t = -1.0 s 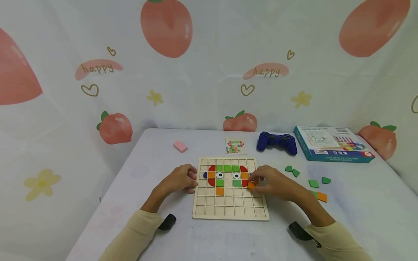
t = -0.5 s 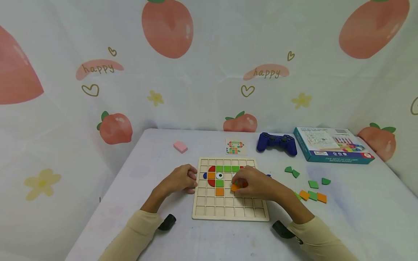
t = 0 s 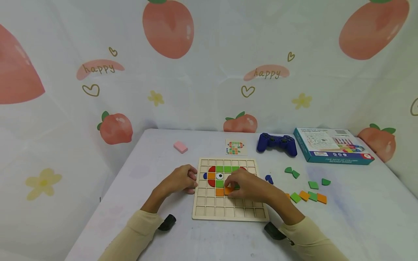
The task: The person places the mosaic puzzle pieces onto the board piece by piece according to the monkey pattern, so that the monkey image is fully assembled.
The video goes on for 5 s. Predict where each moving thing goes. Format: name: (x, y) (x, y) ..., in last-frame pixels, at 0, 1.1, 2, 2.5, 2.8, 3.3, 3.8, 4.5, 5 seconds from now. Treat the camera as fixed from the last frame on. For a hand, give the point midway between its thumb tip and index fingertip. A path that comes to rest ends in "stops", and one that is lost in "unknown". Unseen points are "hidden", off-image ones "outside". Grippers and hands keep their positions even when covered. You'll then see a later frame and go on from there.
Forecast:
orange square tile: (287, 195) (287, 195) (287, 195) (287, 195) (285, 196) (275, 192) (254, 189) (236, 194) (231, 201)
right hand: (225, 195) (237, 188) (264, 184) (278, 196) (282, 199) (271, 196) (251, 192) (234, 196) (228, 204)

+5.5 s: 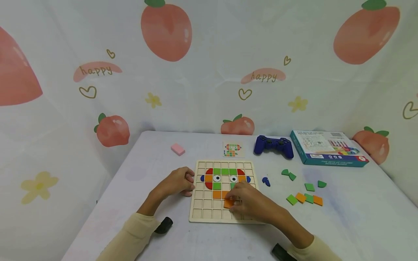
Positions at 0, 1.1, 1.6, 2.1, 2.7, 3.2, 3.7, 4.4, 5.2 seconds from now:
orange square tile: (300, 197) (300, 197) (300, 197) (300, 197) (299, 194) (294, 191) (291, 188) (264, 185) (237, 200)
right hand: (226, 207) (244, 198) (276, 193) (293, 196) (296, 196) (292, 193) (289, 190) (261, 188) (234, 204)

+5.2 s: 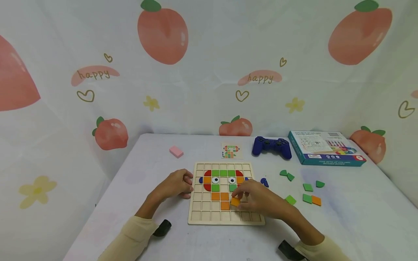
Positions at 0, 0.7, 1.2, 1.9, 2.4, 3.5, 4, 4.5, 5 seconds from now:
orange square tile: (235, 202) (226, 213) stops
green square tile: (308, 187) (308, 187) (308, 187) (308, 187) (308, 187) (308, 187) (308, 186) (307, 186) (294, 181)
right hand: (233, 205) (224, 217) (224, 217) (230, 213) (257, 189) (303, 186) (308, 188) (307, 187) (292, 184)

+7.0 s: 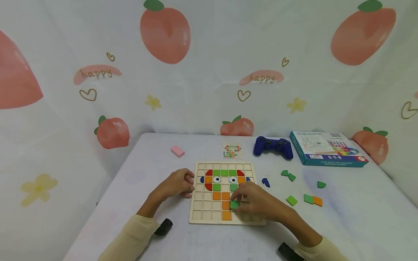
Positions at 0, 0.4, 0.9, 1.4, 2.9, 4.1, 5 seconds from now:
green square tile: (234, 205) (228, 209) (219, 212) (216, 215) stops
green square tile: (308, 199) (308, 199) (308, 199) (308, 199) hidden (308, 198) (285, 191)
right hand: (231, 208) (224, 213) (215, 216) (213, 217) (278, 199) (308, 200) (283, 195)

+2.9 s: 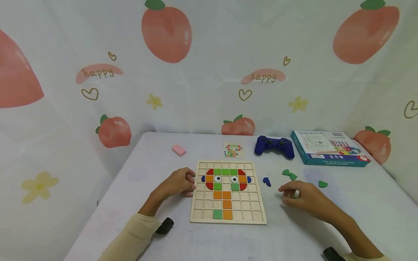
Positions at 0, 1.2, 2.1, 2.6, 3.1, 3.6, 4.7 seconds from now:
green square tile: hidden (310, 197) (286, 191) (260, 190) (240, 190) (225, 196) (217, 204)
right hand: (279, 199) (309, 200) (284, 195) (258, 193) (236, 193) (221, 199) (213, 206)

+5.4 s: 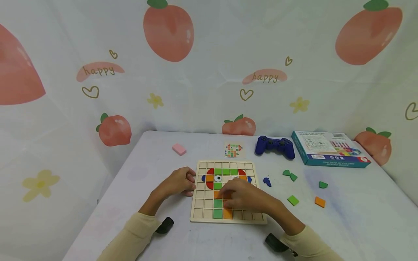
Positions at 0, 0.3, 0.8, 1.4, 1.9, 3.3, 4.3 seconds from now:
small green rounded tile: (286, 173) (286, 173) (286, 173) (286, 173) (286, 173) (279, 176) (248, 191)
right hand: (219, 202) (234, 197) (258, 181) (278, 175) (283, 176) (280, 179) (246, 195)

